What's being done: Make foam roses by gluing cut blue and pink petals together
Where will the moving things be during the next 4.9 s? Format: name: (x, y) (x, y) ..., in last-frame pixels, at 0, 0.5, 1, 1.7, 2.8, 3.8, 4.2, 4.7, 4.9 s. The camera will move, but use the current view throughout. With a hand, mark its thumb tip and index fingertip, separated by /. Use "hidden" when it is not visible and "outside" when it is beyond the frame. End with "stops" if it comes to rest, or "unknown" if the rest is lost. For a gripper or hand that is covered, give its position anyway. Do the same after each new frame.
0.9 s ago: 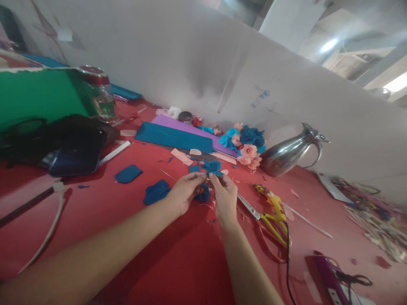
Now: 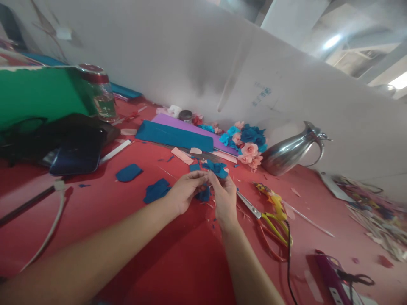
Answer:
blue foam rose: (216, 169) (216, 169) (213, 167) (212, 167) (211, 170) (207, 172) (208, 173) (213, 170) (213, 171)
left hand: (212, 177)/(209, 177) (213, 178)/(209, 177) (208, 173)/(205, 173) (209, 177)/(204, 175) (216, 177)/(214, 179) (214, 177)/(212, 177) (213, 175)/(211, 177) (213, 175)/(215, 168) (215, 177)/(216, 169)
right hand: (211, 173)/(210, 172) (212, 173)/(209, 175) (223, 173)/(219, 175) (208, 180)/(209, 176) (209, 180)/(209, 181) (212, 177)/(211, 175) (227, 170)/(216, 171) (223, 174)/(222, 172) (228, 170)/(219, 172)

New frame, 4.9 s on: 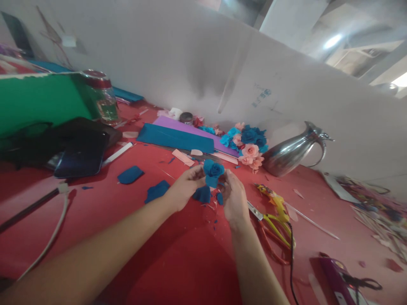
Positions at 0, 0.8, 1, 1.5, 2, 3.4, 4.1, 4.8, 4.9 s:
blue foam rose: (213, 172) (216, 180) (217, 180) (217, 182) (218, 182) (214, 173) stops
left hand: (215, 179)/(216, 170) (217, 189)/(219, 178) (217, 189)/(218, 179) (215, 192)/(219, 183) (214, 191)/(218, 183) (212, 180)/(213, 173) (212, 181)/(213, 174) stops
right hand: (228, 171)/(219, 173) (223, 177)/(225, 170) (226, 174)/(225, 170) (227, 173)/(224, 169) (227, 174)/(227, 170) (218, 176)/(216, 176) (218, 176)/(217, 175) (222, 175)/(220, 174) (222, 175)/(220, 174)

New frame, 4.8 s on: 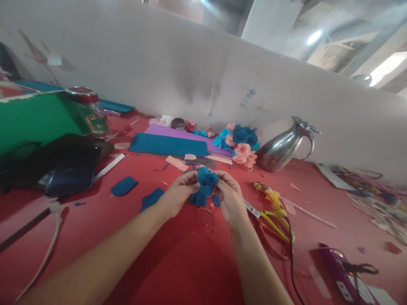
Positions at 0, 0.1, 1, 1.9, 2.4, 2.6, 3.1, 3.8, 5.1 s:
blue foam rose: (207, 180) (206, 179) (208, 180) (209, 183) (212, 197) (211, 197) (213, 198) (212, 194) (204, 176)
left hand: (206, 184)/(206, 178) (207, 186)/(207, 177) (210, 190)/(209, 180) (211, 189)/(211, 181) (208, 201)/(212, 193) (207, 200)/(212, 194) (208, 203)/(212, 199) (208, 200)/(210, 196) (205, 186)/(205, 179)
right hand: (213, 177)/(212, 177) (213, 178)/(212, 177) (216, 175)/(215, 180) (220, 175)/(218, 175) (213, 183)/(212, 188) (213, 184)/(215, 194) (212, 183)/(213, 192) (217, 177)/(214, 187) (216, 177)/(215, 184)

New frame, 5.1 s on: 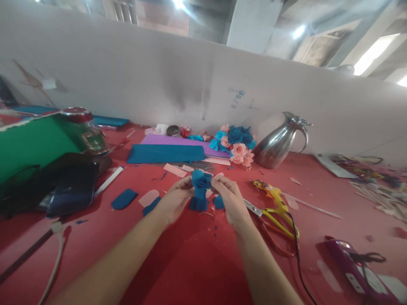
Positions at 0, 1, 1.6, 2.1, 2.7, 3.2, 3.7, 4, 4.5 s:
right hand: (212, 181)/(212, 188) (211, 180)/(211, 186) (209, 182)/(212, 189) (210, 182)/(210, 189) (213, 179)/(213, 186) (204, 191)/(203, 186) (199, 190)/(197, 186) (198, 190)/(199, 186) (201, 188)/(204, 187)

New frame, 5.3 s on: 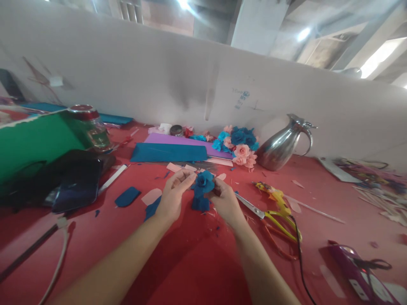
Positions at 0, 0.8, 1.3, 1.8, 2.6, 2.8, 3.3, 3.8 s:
left hand: (195, 175)/(196, 180) (196, 178)/(194, 185) (194, 177)/(194, 184) (211, 192)/(209, 190) (206, 188)/(207, 186) (204, 186)/(206, 184) (201, 187)/(201, 187) (198, 189)/(201, 187)
right hand: (206, 195)/(204, 188) (203, 195)/(204, 186) (202, 195)/(203, 186) (205, 192)/(207, 186) (213, 181)/(214, 183) (215, 182)/(217, 180) (213, 182)/(213, 184) (212, 184)/(213, 186)

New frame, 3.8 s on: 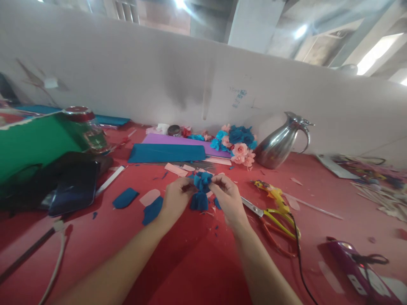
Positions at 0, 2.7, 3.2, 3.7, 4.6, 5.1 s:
blue foam rose: (202, 182) (206, 188) (206, 191) (206, 190) (208, 195) (206, 189)
right hand: (209, 183)/(210, 185) (213, 185)/(210, 186) (210, 183)/(209, 185) (211, 183)/(210, 186) (212, 187)/(209, 186) (217, 180)/(218, 181)

